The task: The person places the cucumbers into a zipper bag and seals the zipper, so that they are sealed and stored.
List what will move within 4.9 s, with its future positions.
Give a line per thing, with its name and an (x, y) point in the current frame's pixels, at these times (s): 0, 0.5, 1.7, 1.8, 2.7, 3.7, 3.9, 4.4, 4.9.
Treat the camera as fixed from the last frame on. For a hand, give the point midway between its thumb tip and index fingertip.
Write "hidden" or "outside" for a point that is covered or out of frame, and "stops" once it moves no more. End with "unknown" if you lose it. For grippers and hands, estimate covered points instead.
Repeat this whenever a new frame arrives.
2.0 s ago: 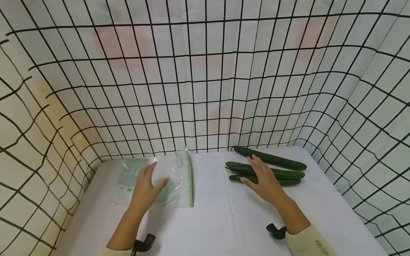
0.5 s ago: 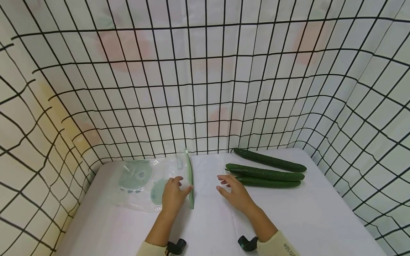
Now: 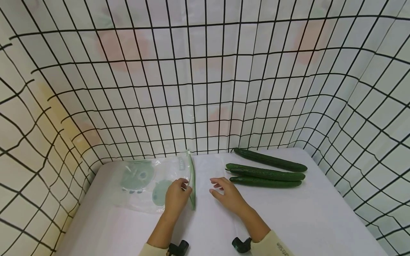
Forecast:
clear zipper bag with green seal: (156, 183) (164, 184) (174, 182) (174, 181) (170, 178) (163, 180) stops
left hand: (192, 185) (196, 187) (177, 170) (179, 170) (177, 170) (171, 178) stops
right hand: (213, 184) (209, 179) (214, 180) (213, 179) (211, 175) (260, 166) (267, 166) (281, 167) (285, 171)

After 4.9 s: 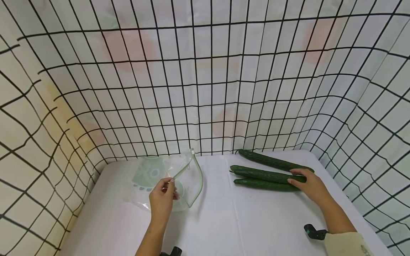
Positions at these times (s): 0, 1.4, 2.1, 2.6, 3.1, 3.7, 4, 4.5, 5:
clear zipper bag with green seal: (164, 181) (164, 182) (165, 184) (165, 184) (165, 185) (165, 190) (165, 191) stops
dark green cucumber with pointed stem: (270, 176) (267, 174) (257, 175) (243, 178) (232, 178) (218, 181) (212, 182) (200, 184) (197, 185)
left hand: (177, 180) (180, 182) (182, 182) (184, 183) (185, 183) (188, 184) (192, 185) (195, 187) (195, 187)
right hand: (291, 174) (289, 175) (280, 176) (266, 178) (253, 178) (241, 180) (233, 181) (222, 183) (218, 185)

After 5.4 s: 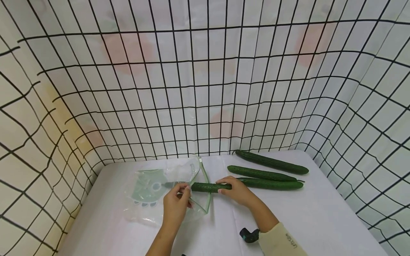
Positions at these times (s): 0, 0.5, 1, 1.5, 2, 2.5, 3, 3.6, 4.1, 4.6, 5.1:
dark green cucumber with pointed stem: (197, 187) (199, 185) (191, 183) (186, 183) (182, 183) (175, 182) (169, 183) (168, 188) stops
right hand: (220, 185) (221, 183) (213, 180) (211, 181) (208, 182) (207, 183) (204, 185) (205, 186) (212, 183) (227, 180) (241, 173)

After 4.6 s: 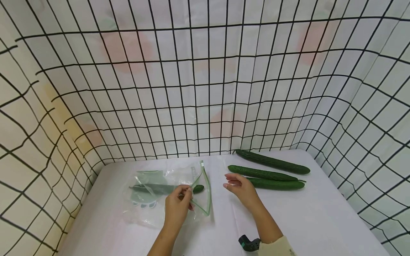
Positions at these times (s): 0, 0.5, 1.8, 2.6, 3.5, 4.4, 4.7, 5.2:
right hand: (227, 180) (242, 173) (274, 169) (282, 175) (283, 185) (282, 186) (282, 188) (278, 188)

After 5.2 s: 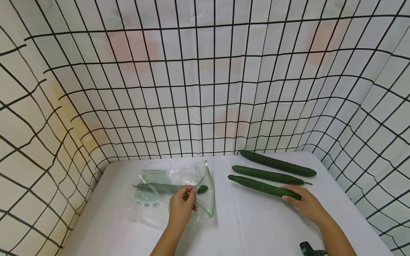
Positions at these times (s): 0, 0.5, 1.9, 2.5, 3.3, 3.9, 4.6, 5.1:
dark green cucumber with blunt tip: (265, 188) (256, 191) (227, 196) (218, 198) (216, 198) (206, 197) (202, 199) (203, 198)
right hand: (284, 191) (276, 191) (247, 194) (239, 195) (238, 195) (230, 193) (224, 196) (225, 195)

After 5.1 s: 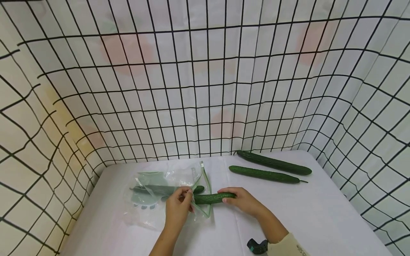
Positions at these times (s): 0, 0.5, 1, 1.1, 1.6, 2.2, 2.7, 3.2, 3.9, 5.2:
dark green cucumber with blunt tip: (200, 199) (189, 198) (182, 198) (182, 199) (178, 198) (173, 198) (167, 199) stops
right hand: (222, 195) (211, 194) (209, 195) (211, 195) (208, 195) (203, 197) (200, 199) (202, 198) (214, 183) (252, 168)

